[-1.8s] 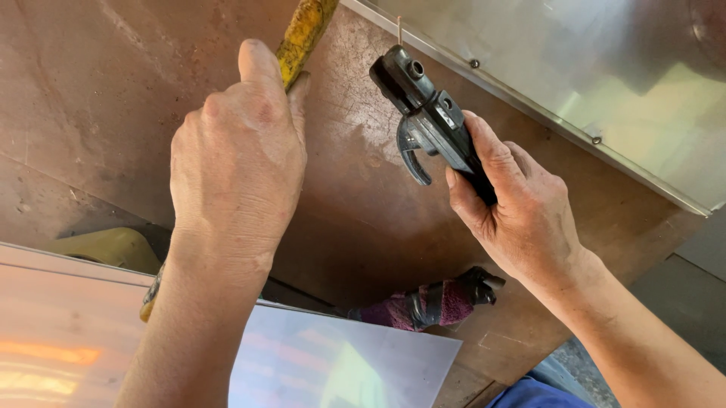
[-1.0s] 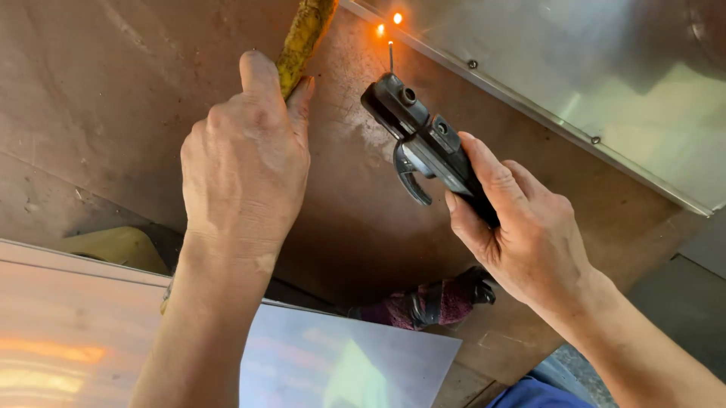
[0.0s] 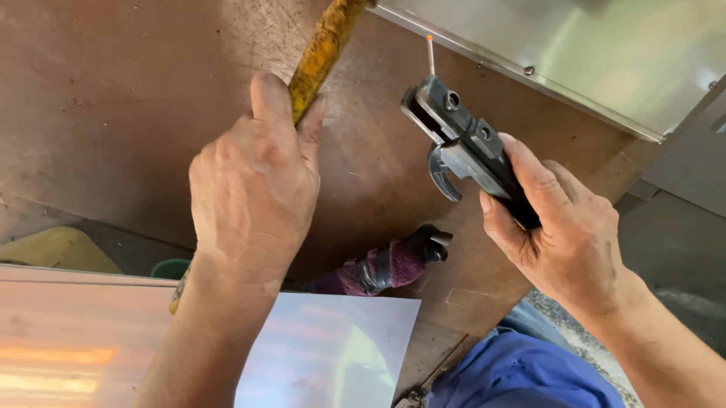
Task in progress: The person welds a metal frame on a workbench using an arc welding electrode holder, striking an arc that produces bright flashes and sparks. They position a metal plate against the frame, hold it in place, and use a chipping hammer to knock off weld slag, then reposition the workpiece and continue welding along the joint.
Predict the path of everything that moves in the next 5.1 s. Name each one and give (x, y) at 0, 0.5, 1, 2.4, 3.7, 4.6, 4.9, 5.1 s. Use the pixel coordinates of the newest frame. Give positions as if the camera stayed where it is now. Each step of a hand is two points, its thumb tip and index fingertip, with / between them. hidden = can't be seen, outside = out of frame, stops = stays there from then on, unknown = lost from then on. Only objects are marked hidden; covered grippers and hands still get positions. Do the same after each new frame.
yellow-handled chipping hammer: (297, 104) (340, 105) (378, 108) (378, 91) (306, 58) (312, 66) (330, 104) (348, 105)
black welding electrode holder: (472, 153) (499, 160) (484, 169) (513, 200) (477, 129) (488, 151) (510, 182) (514, 171)
left hand: (324, 107)/(276, 110) (339, 115)/(313, 93) (361, 113)/(349, 104) (397, 96)/(350, 85) (325, 69)/(279, 35) (332, 70)/(283, 61) (359, 106)/(307, 102) (365, 112)/(322, 106)
right hand: (487, 193)/(508, 134) (507, 201)/(531, 150) (503, 206)/(526, 156) (519, 232)/(542, 186) (490, 177)/(510, 118) (500, 192)/(522, 135) (519, 221)/(544, 171) (521, 211)/(550, 161)

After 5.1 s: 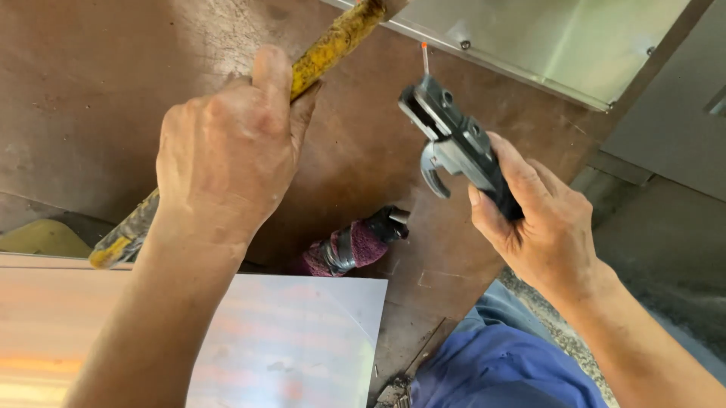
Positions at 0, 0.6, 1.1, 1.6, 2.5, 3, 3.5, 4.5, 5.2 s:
yellow-handled chipping hammer: (295, 86) (299, 89) (301, 85) (303, 89) (402, 121) (449, 125) (468, 129) (420, 118) (430, 119)
black welding electrode holder: (463, 147) (460, 131) (460, 126) (461, 138) (535, 173) (566, 189) (599, 212) (559, 178) (554, 175)
left hand: (314, 94)/(268, 87) (318, 95)/(272, 91) (315, 96)/(273, 87) (316, 89)/(280, 94) (392, 124)/(375, 111) (467, 135)/(428, 118) (478, 130)/(445, 123) (440, 125)/(399, 121) (447, 119)/(406, 126)
right hand: (475, 188)/(493, 134) (470, 177)/(491, 122) (470, 173)/(489, 118) (473, 184)/(494, 127) (536, 212)/(568, 169) (563, 226)/(599, 193) (590, 247)/(629, 217) (555, 215)/(595, 178) (551, 215)/(584, 172)

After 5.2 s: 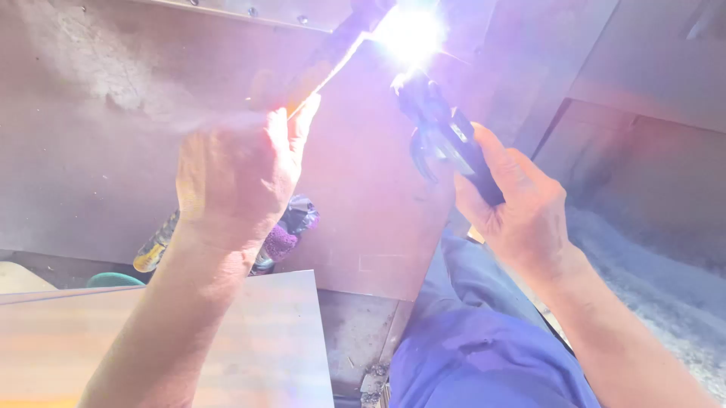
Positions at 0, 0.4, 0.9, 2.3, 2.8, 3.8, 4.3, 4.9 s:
yellow-handled chipping hammer: (293, 102) (292, 106) (333, 112) (248, 99) (251, 101) (271, 112) (237, 117) (414, 162)
black welding electrode holder: (449, 136) (448, 144) (447, 170) (409, 125) (428, 150) (445, 152) (469, 163) (624, 99)
left hand: (312, 99)/(270, 113) (313, 101)/(267, 113) (342, 112)/(295, 115) (261, 94)/(216, 108) (272, 97)/(224, 108) (289, 119)/(244, 119) (273, 104)/(222, 120) (443, 150)/(408, 170)
right hand: (458, 177)/(474, 127) (458, 179)/(473, 130) (457, 199)/(473, 153) (426, 164)/(433, 113) (441, 185)/(454, 135) (457, 191)/(469, 143) (483, 198)/(495, 150) (624, 145)/(643, 90)

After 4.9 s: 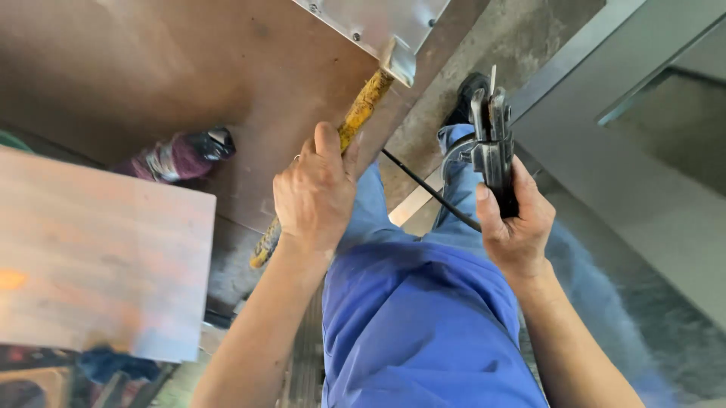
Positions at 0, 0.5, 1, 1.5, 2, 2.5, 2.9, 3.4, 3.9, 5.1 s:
yellow-handled chipping hammer: (344, 138) (337, 156) (275, 114) (266, 100) (273, 120) (273, 120) (242, 84) (258, 134) (254, 150) (284, 131)
black welding electrode holder: (493, 153) outside outside outside hidden hidden hidden hidden hidden hidden
left hand: (359, 139)/(327, 144) (370, 159)/(355, 185) (286, 107)/(272, 123) (261, 27)/(280, 44) outside outside (274, 57)/(232, 62) (268, 122)/(271, 147) (293, 120)/(286, 136) (365, 80)/(343, 101)
right hand: (482, 186)/(506, 152) outside unknown

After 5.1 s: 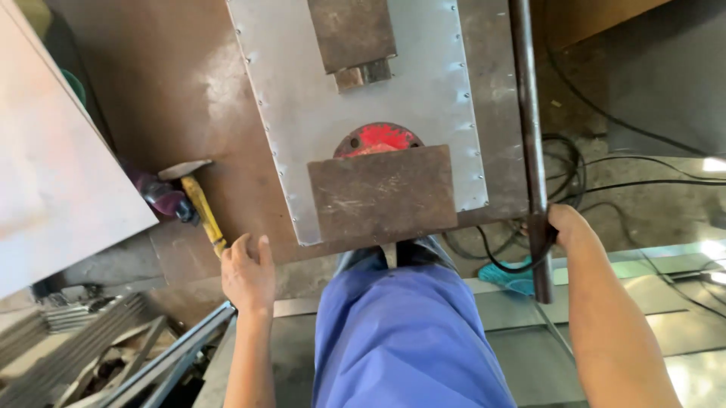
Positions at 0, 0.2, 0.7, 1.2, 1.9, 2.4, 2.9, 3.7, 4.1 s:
black welding electrode holder: hidden (544, 229) (630, 266) (715, 177) (583, 23) outside outside outside outside
left hand: (263, 244)/(248, 243) (231, 247)/(211, 245) (405, 285)/(392, 286) (535, 242)/(509, 248) (535, 234)/(514, 244) outside outside outside outside
right hand: (534, 202)/(527, 214) (546, 213)/(541, 217) (614, 279)/(611, 288) (725, 214)/(696, 204) (616, 48)/(598, 53) outside outside outside outside

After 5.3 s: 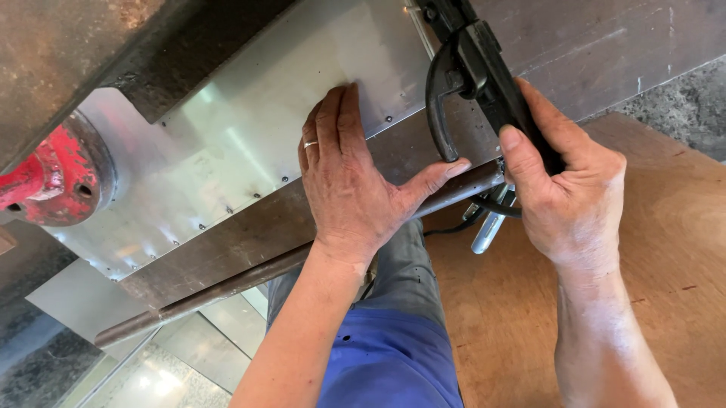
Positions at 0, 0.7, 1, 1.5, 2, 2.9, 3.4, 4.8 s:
black welding electrode holder: (488, 77) (482, 74) (480, 71) (481, 74) (478, 73) (483, 73) (477, 75) (492, 104)
left hand: (457, 166)/(349, 88) (455, 169)/(352, 88) (454, 169)/(353, 87) (452, 169)/(353, 89) (451, 170)/(354, 90) (450, 170)/(353, 88) (446, 170)/(353, 90) (452, 189)/(355, 95)
right hand: (506, 133)/(527, 85) (502, 133)/(525, 86) (501, 134)/(524, 84) (500, 136)/(524, 87) (496, 135)/(520, 87) (498, 136)/(523, 87) (494, 138)/(519, 89) (503, 167)/(524, 122)

